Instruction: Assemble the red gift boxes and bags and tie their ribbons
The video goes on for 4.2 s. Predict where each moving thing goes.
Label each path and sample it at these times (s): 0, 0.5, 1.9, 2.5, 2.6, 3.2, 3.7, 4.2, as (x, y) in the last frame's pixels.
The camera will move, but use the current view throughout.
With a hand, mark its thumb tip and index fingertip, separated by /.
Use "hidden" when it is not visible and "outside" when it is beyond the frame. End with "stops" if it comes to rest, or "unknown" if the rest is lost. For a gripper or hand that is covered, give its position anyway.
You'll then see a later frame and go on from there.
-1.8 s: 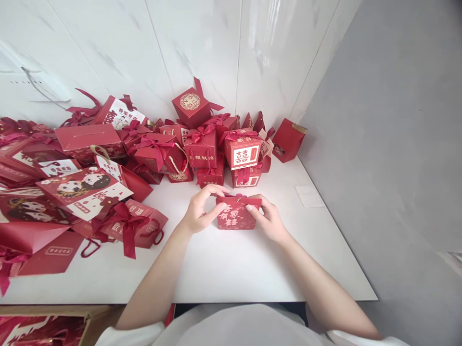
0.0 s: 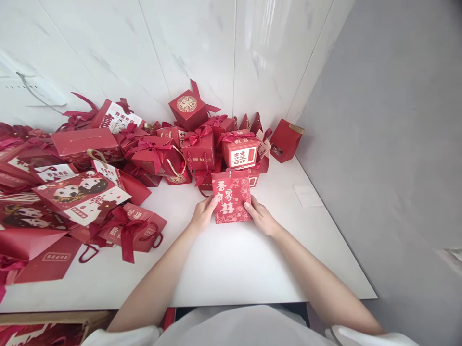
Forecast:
red floral gift bag with gold characters: (232, 198) (233, 198) (232, 203) (224, 187) stops
left hand: (218, 197)/(223, 197) (219, 196)/(214, 194) (220, 209)/(229, 192) (210, 197)/(210, 186) (206, 196)/(209, 184) stops
right hand: (245, 202)/(240, 193) (244, 204)/(243, 197) (236, 224)/(237, 195) (239, 220)/(243, 196) (239, 221)/(249, 188) (242, 205)/(242, 185) stops

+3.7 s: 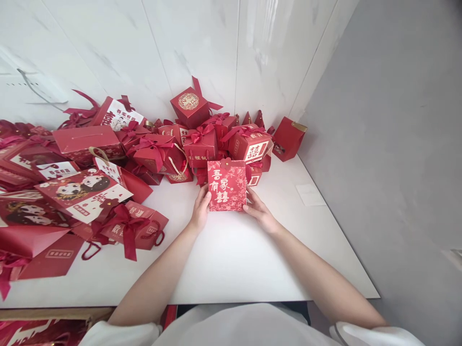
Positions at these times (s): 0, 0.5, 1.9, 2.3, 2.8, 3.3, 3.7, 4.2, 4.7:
red floral gift bag with gold characters: (227, 185) (226, 185) (236, 206) (237, 206) (228, 194) (226, 189) (231, 204) (237, 214) (235, 206)
left hand: (210, 192)/(213, 184) (210, 191)/(213, 184) (218, 201)/(224, 193) (218, 204)/(224, 192) (207, 195)/(213, 188) (207, 189)/(221, 192) (208, 194)/(222, 229) (209, 205)/(229, 205) (205, 189)/(221, 188)
right hand: (244, 205)/(244, 183) (244, 205)/(244, 184) (261, 196)/(258, 190) (262, 195)/(257, 202) (263, 196)/(252, 186) (243, 213)/(251, 184) (239, 228)/(253, 188) (248, 236)/(256, 206) unknown

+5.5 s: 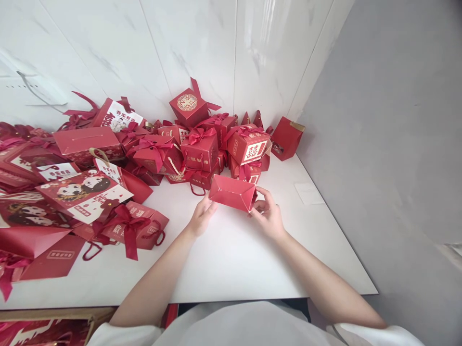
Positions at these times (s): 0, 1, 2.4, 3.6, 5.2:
red floral gift bag with gold characters: (232, 193) (228, 201) (230, 188) (205, 212) hidden
left hand: (216, 203)/(224, 189) (218, 204)/(212, 181) (220, 198)/(215, 180) (173, 179)/(183, 180) unknown
right hand: (247, 208)/(254, 190) (243, 218)/(246, 193) (244, 214)/(241, 199) (232, 226)/(226, 210) (243, 234)/(240, 230)

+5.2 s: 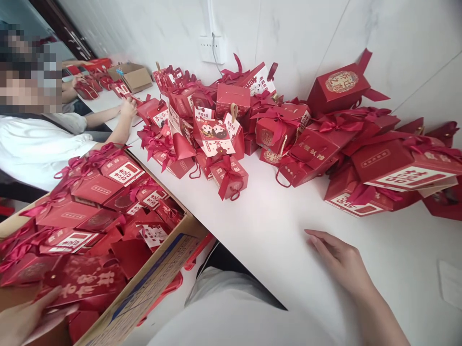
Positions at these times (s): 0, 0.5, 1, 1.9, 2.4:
plain red gift bag with gold handle: (446, 195) (446, 195) (446, 195) outside (341, 207)
right hand: (313, 240)/(308, 234) (313, 238)/(305, 234) (335, 231)/(323, 225) outside (408, 231)/(394, 214)

